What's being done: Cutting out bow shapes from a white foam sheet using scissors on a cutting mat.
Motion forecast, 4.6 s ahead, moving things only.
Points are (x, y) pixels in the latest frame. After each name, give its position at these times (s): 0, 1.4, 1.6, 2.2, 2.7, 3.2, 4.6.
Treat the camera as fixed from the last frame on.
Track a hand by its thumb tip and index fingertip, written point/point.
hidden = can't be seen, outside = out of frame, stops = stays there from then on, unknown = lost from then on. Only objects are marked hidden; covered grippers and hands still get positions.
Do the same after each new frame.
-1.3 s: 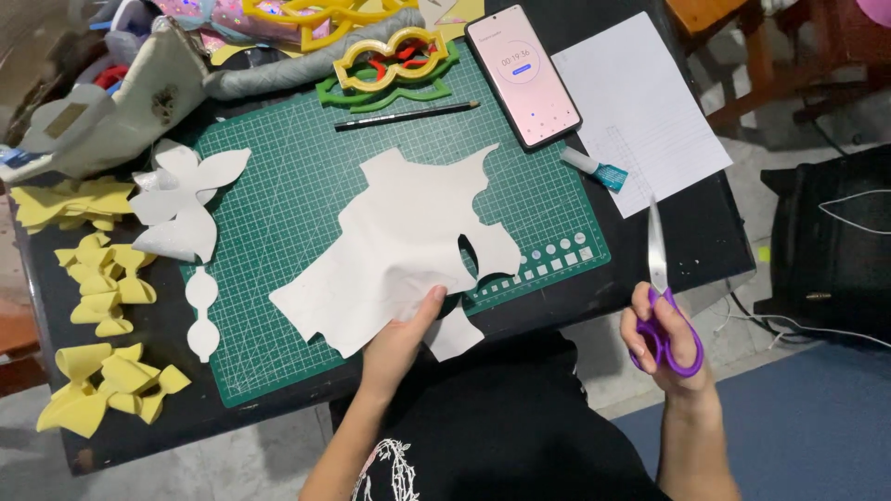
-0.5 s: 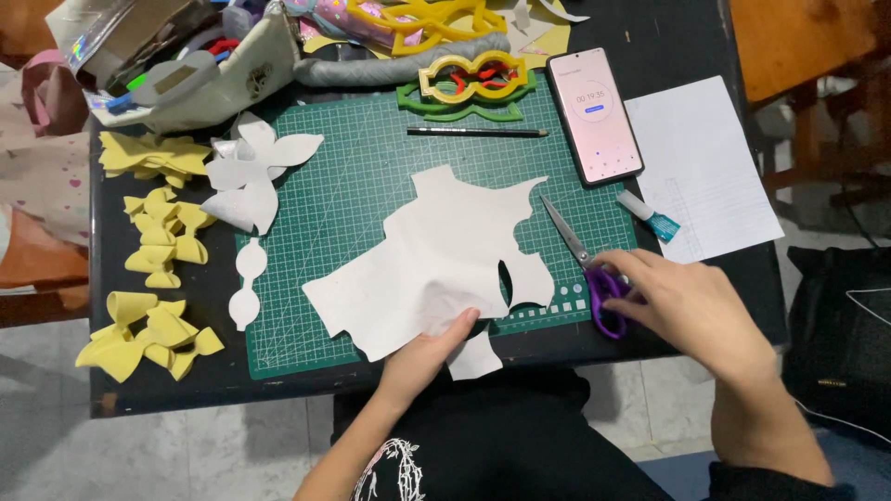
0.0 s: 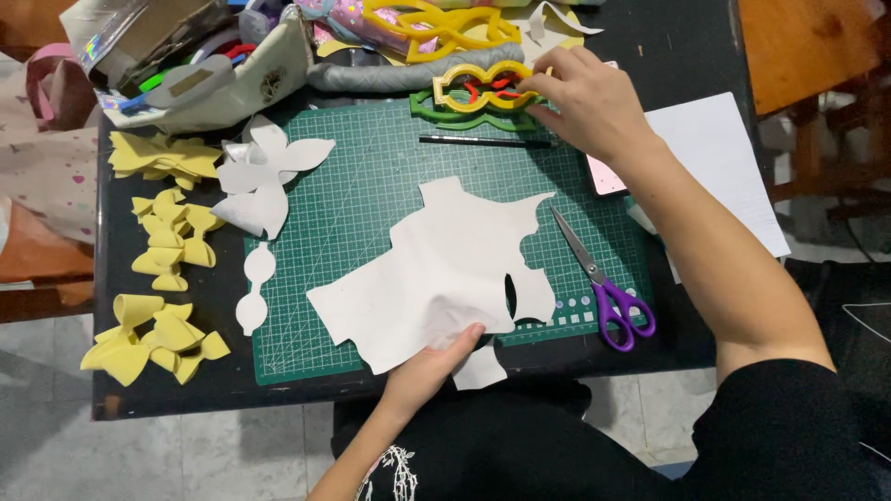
purple-handled scissors: (603, 285) (603, 285) (603, 285) (603, 285) (603, 285) (603, 285) (597, 385)
large white foam sheet: (439, 276) (439, 273) (440, 275) (441, 283) (457, 283) (461, 289) (438, 261)
small red plastic bow template: (489, 88) (490, 107) stops
left hand: (478, 325)/(484, 321) (481, 325)/(478, 324) (481, 325)/(484, 316) (478, 335)/(475, 339) (493, 334)/(480, 343) (495, 341)/(482, 341) (487, 301)/(487, 272)
right hand: (533, 107)/(526, 87) (511, 127)/(521, 107) (510, 128)/(520, 108) (733, 161)/(709, 155) (726, 300)/(709, 286) (724, 315)/(717, 287) (580, 453)/(586, 418)

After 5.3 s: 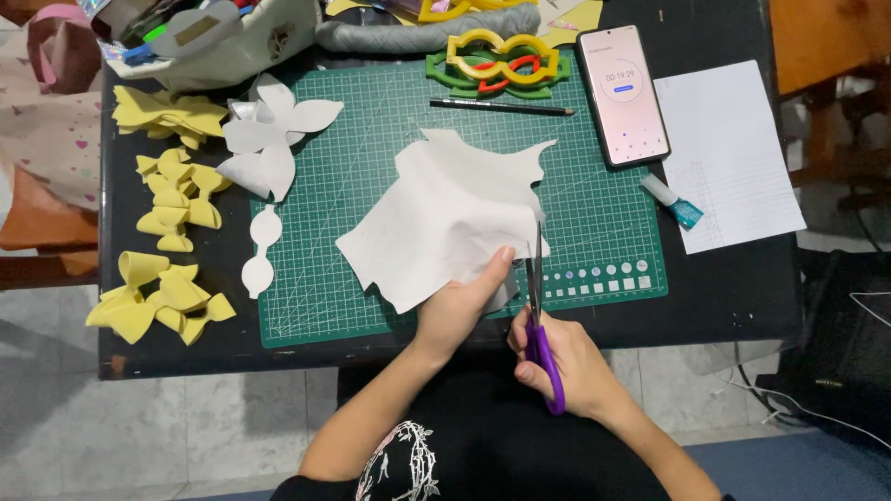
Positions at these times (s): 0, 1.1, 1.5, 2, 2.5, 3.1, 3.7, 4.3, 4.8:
purple-handled scissors: (537, 323) (538, 310) (541, 313) (544, 316) (546, 318) (554, 326) stops
large white foam sheet: (451, 220) (464, 220) (465, 223) (467, 227) (471, 229) (463, 212) (472, 204) stops
left hand: (506, 250)/(507, 238) (543, 266)/(488, 233) (541, 268)/(489, 234) (539, 267)/(491, 238) (550, 256)/(497, 242) (548, 274)/(487, 242) (528, 288)/(473, 229) (533, 290)/(479, 229) (535, 288)/(479, 228)
right hand: (517, 368)/(523, 351) (512, 366)/(515, 341) (513, 361)/(519, 344) (512, 361)/(525, 353) (510, 361)/(528, 357) (533, 379)/(552, 356) (560, 379)/(565, 350) (557, 382)/(571, 353) (557, 381)/(558, 358)

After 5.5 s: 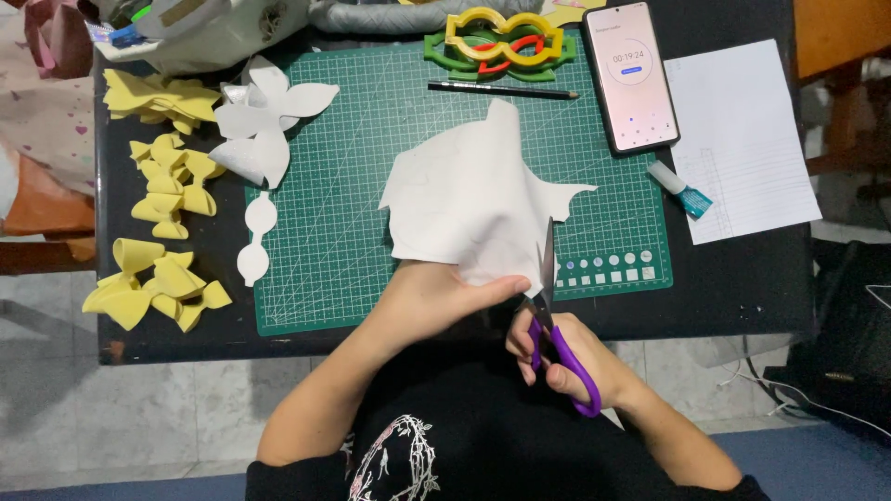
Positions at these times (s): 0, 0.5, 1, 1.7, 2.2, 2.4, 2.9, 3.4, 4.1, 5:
large white foam sheet: (476, 202) (478, 201) (482, 201) (489, 207) (491, 216) (493, 220) (494, 228) (495, 231) (500, 237) (505, 231)
left hand: (535, 293)/(487, 223) (519, 285)/(501, 214) (519, 276)/(508, 220) (534, 298)/(494, 226) (535, 282)/(489, 213) (527, 288)/(487, 215) (523, 293)/(489, 216) (507, 292)/(480, 215) (507, 294)/(485, 214) (502, 289)/(457, 287)
right hand: (550, 381)/(524, 356) (547, 374)/(545, 365) (549, 375)/(548, 365) (543, 377)/(554, 365) (555, 384)/(547, 364) (553, 384)/(555, 364) (546, 388)/(567, 369) (548, 385)/(561, 361) (548, 392)/(574, 367) (554, 397)/(553, 366)

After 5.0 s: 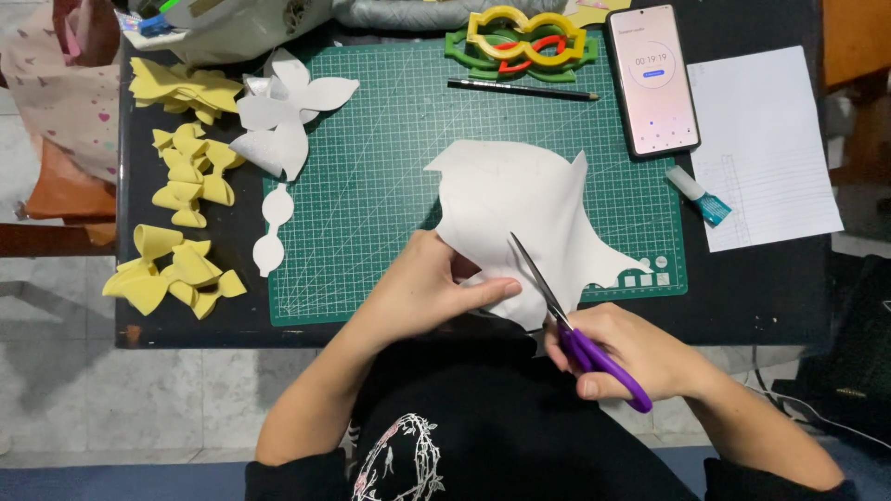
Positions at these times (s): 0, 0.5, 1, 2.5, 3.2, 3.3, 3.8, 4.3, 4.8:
purple-handled scissors: (567, 324) (569, 324) (574, 329) (581, 317) (579, 313) (578, 312) (578, 306) stops
large white foam sheet: (522, 228) (523, 228) (526, 230) (533, 228) (537, 233) stops
left hand: (517, 286)/(472, 283) (518, 287)/(479, 274) (517, 290)/(480, 272) (513, 279)/(490, 230) (516, 284)/(497, 232) (517, 285)/(498, 232) (507, 273)/(490, 188) (507, 274)/(495, 192) (508, 272)/(497, 196)
right hand: (567, 396)/(564, 366) (567, 391)/(572, 364) (565, 394)/(596, 369) (580, 386)/(608, 352) (579, 380)/(613, 346) (579, 380)/(616, 344) (580, 374)/(612, 339) (576, 367)/(606, 332) (573, 366)/(611, 334)

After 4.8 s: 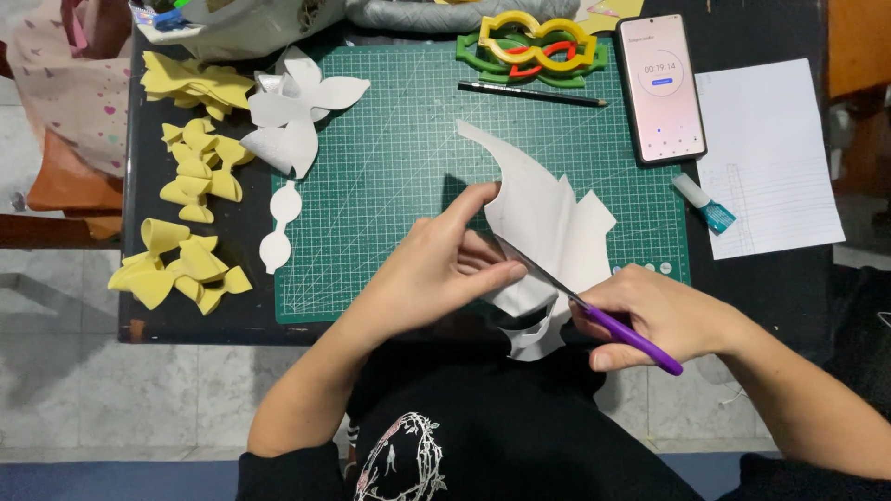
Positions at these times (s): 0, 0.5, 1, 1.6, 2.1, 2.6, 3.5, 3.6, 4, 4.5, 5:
purple-handled scissors: (582, 305) (564, 326) (560, 328) (558, 328) (555, 325) (554, 331) (559, 327) stops
large white foam sheet: (548, 239) (541, 251) (542, 250) (540, 253) (538, 257) (534, 242) (539, 239) (541, 239) (547, 242) (549, 236) (556, 243)
left hand: (517, 273)/(507, 197) (517, 290)/(494, 204) (518, 299)/(497, 211) (518, 297)/(493, 212) (519, 265)/(501, 266) (516, 272)/(508, 279) (521, 273)/(513, 281) (519, 271)/(515, 281) (527, 281)/(514, 298) (524, 278)/(511, 293) (519, 275)/(520, 279)
right hand: (579, 368)/(616, 338) (553, 386)/(567, 364) (543, 388)/(558, 361) (540, 383)/(565, 367) (533, 375)/(560, 364) (544, 374)/(540, 395) (548, 372)/(557, 402) (548, 374)/(557, 385) (557, 374)/(538, 377) (551, 377)/(557, 383) (556, 372)/(549, 382)

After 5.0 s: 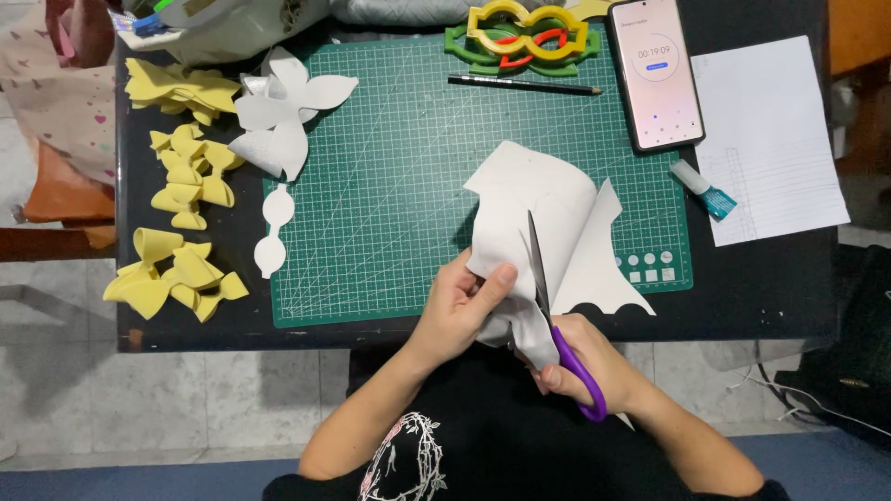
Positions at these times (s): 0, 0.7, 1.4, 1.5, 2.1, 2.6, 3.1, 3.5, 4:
large white foam sheet: (546, 239) (542, 236) (560, 247) (560, 244) (561, 247) (561, 247) (567, 250) stops
left hand: (509, 273)/(511, 277) (495, 252)/(505, 252) (517, 260)/(515, 274) (517, 262)/(512, 278) (515, 264)/(511, 282) (513, 266)/(510, 286) (520, 266)/(518, 289) (521, 267)/(515, 292) (522, 270)/(514, 300)
right hand: (547, 370)/(544, 380) (547, 384)/(541, 379) (546, 374)/(524, 374) (544, 375)/(523, 375) (541, 375)/(538, 390) (537, 378)/(549, 379) (553, 375)/(550, 372) (547, 376)/(562, 374) (557, 378)/(553, 367)

